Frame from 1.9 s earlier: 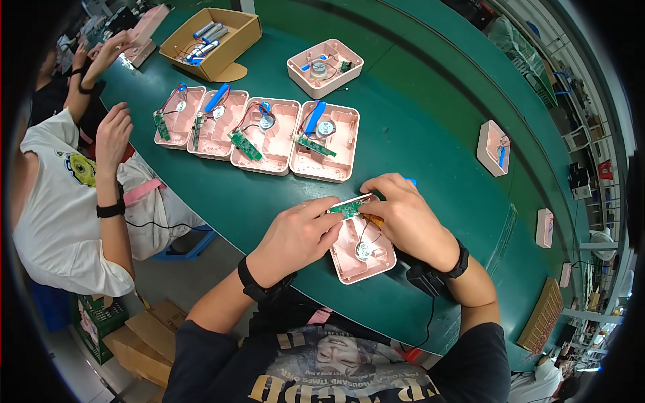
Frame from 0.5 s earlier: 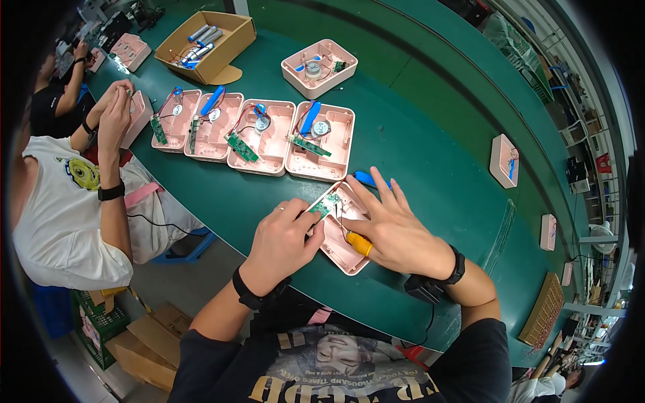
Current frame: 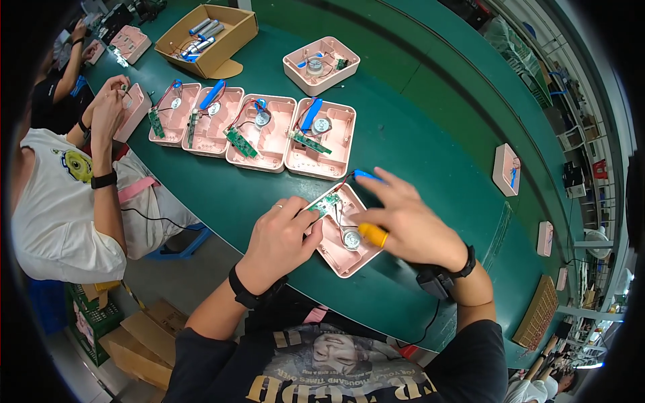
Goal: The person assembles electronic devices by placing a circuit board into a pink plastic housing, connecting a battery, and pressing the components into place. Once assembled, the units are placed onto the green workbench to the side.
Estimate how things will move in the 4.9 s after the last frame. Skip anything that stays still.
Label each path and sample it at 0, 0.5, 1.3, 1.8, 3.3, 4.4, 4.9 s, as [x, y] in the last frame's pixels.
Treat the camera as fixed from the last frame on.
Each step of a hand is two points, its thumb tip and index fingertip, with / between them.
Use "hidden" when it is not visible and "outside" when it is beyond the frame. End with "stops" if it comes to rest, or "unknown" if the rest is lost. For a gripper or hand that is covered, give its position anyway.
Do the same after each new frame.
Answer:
pink plastic housing: [346, 231] [348, 231] [342, 233] [395, 208] [477, 137] stops
pink plastic housing: [321, 139] [321, 139] [321, 139] [321, 139] [340, 205] [348, 221] [349, 236]
green circuit board: [324, 206] [328, 207] [331, 205] [374, 182] hidden hidden hidden
green circuit board: [310, 143] [310, 143] [310, 143] [310, 143] [334, 188] [346, 171] [332, 207]
blue battery: [367, 176] [376, 194] [359, 219] [408, 201] [485, 144] stops
blue battery: [311, 114] [311, 114] [311, 114] [311, 114] [401, 183] hidden hidden
left hand: [315, 223]/[314, 216] [319, 225]/[318, 218] [321, 224]/[318, 217] [307, 188]/[307, 167] [321, 192]/[318, 191] [322, 216]/[322, 187] [328, 220]/[328, 196]
right hand: [370, 228]/[359, 212] [374, 206]/[363, 182] [375, 259]/[372, 247] [414, 241]/[413, 238] [389, 169]/[377, 155] [367, 187]/[366, 176] [360, 214]/[356, 204]

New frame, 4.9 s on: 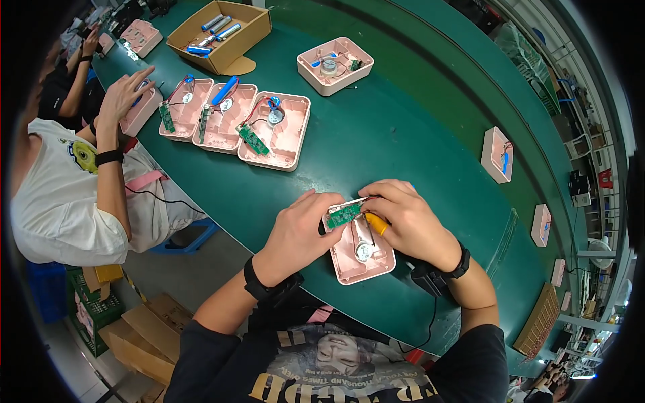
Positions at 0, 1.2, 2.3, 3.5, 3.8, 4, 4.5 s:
pink plastic housing: [360, 245] [355, 245] [247, 214] [332, 150] [397, 82] [367, 51] [367, 51]
pink plastic housing: [274, 131] [274, 131] [274, 131] [271, 138] [271, 193] [265, 207] [266, 211]
green circuit board: [344, 215] [346, 212] [266, 195] [378, 142] hidden hidden hidden
green circuit board: [253, 140] [253, 140] [253, 140] [249, 147] [249, 180] [250, 185] [260, 179]
blue battery: hidden [419, 194] [288, 218] [363, 161] [417, 93] [382, 57] [382, 57]
blue battery: [274, 104] [274, 104] [274, 104] [275, 115] [289, 187] [278, 214] [317, 154]
left hand: [339, 226]/[340, 202] [336, 229]/[335, 222] [268, 212]/[266, 209] [256, 187]/[248, 165] [251, 206]/[241, 182] [253, 205]/[243, 186] [255, 185]/[253, 185]
right hand: [371, 222]/[368, 212] [368, 224]/[364, 212] [312, 216]/[305, 199] [379, 215]/[383, 218] [431, 126]/[436, 119] [392, 138]/[394, 117] [311, 183]/[309, 166]

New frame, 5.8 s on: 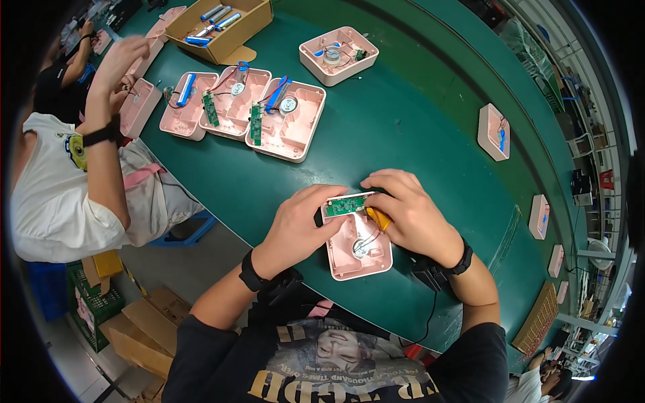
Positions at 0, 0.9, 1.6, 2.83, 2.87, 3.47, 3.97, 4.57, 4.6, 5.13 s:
pink plastic housing: [358, 240] [360, 238] [362, 237] [344, 209] [344, 208] [346, 211] [312, 209] [319, 214] stops
green circuit board: [345, 206] [353, 202] [352, 201] [325, 183] [324, 182] [328, 185] [297, 181] [302, 187] stops
left hand: [342, 219]/[345, 189] [339, 217]/[344, 209] [339, 216]/[344, 209] [316, 200]/[312, 198] [317, 200]/[313, 198] [320, 201]/[313, 202] [288, 197]/[281, 197] [293, 204]/[287, 204] stops
right hand: [373, 216]/[369, 203] [377, 212]/[372, 203] [376, 210]/[371, 202] [368, 215]/[363, 197] [368, 214]/[363, 196] [379, 228]/[358, 206] [353, 226]/[333, 201] [354, 231]/[327, 206] [353, 231]/[326, 207] [359, 234]/[339, 211]

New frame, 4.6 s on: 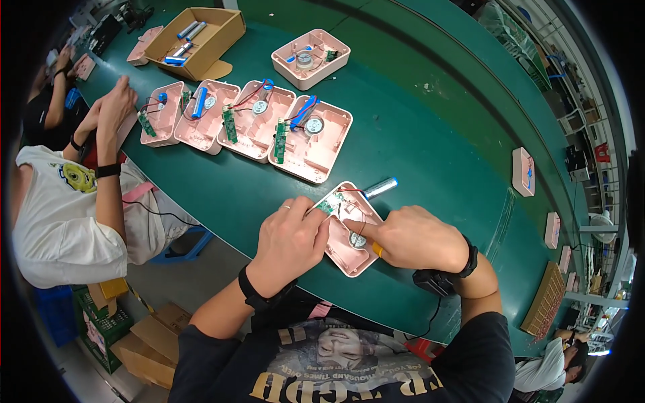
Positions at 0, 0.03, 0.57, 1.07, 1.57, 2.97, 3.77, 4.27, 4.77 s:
green circuit board: [330, 205] [330, 205] [329, 205] [325, 208] [322, 210] hidden [322, 239] stops
blue battery: [381, 187] [381, 187] [381, 187] [366, 190] [369, 216] [359, 225] [345, 211] stops
left hand: [322, 221]/[317, 222] [323, 221]/[317, 222] [323, 222]/[317, 222] [319, 227]/[315, 226] [318, 226]/[312, 227] [344, 205]/[340, 196] [337, 216]/[331, 212] [327, 215]/[326, 207] [330, 221]/[333, 215]
right hand: [381, 244]/[353, 222] [381, 244]/[353, 222] [386, 245]/[365, 225] [380, 197]/[368, 182] [368, 226]/[358, 204] [370, 245]/[381, 228] [383, 229]/[384, 221] [375, 227]/[371, 217] [357, 219]/[346, 201]

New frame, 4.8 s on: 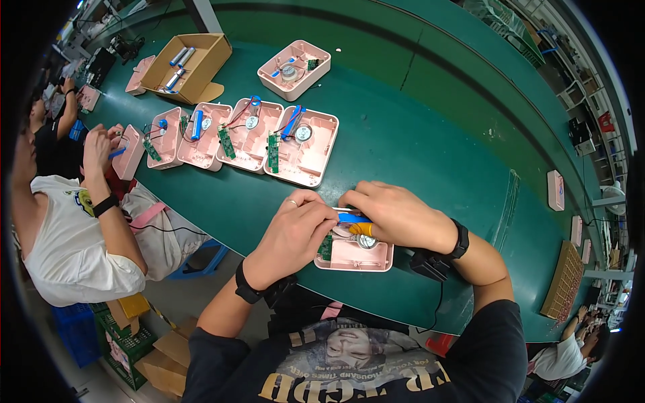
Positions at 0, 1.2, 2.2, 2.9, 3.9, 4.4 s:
pink plastic housing: [354, 241] [360, 239] [355, 238] [352, 238] [461, 102] [470, 108]
pink plastic housing: [301, 146] [301, 146] [301, 146] [301, 146] [293, 203] [303, 211]
green circuit board: [326, 247] hidden [322, 233] [321, 237] hidden hidden
green circuit board: [273, 153] [273, 153] [273, 153] [273, 153] [262, 205] [264, 205]
blue battery: [353, 218] [364, 219] [355, 218] [359, 218] [472, 97] [481, 110]
blue battery: [291, 122] [291, 122] [291, 122] [291, 122] [291, 173] [307, 182]
left hand: [331, 227]/[334, 221] [336, 227]/[342, 215] [309, 210]/[307, 206] [331, 205]/[325, 203] [260, 231]/[251, 227] [270, 216]/[262, 195]
right hand: [359, 224]/[347, 206] [385, 236]/[363, 211] [366, 216]/[359, 207] [365, 235]/[352, 196] [453, 103]/[472, 78] [323, 195]/[308, 172]

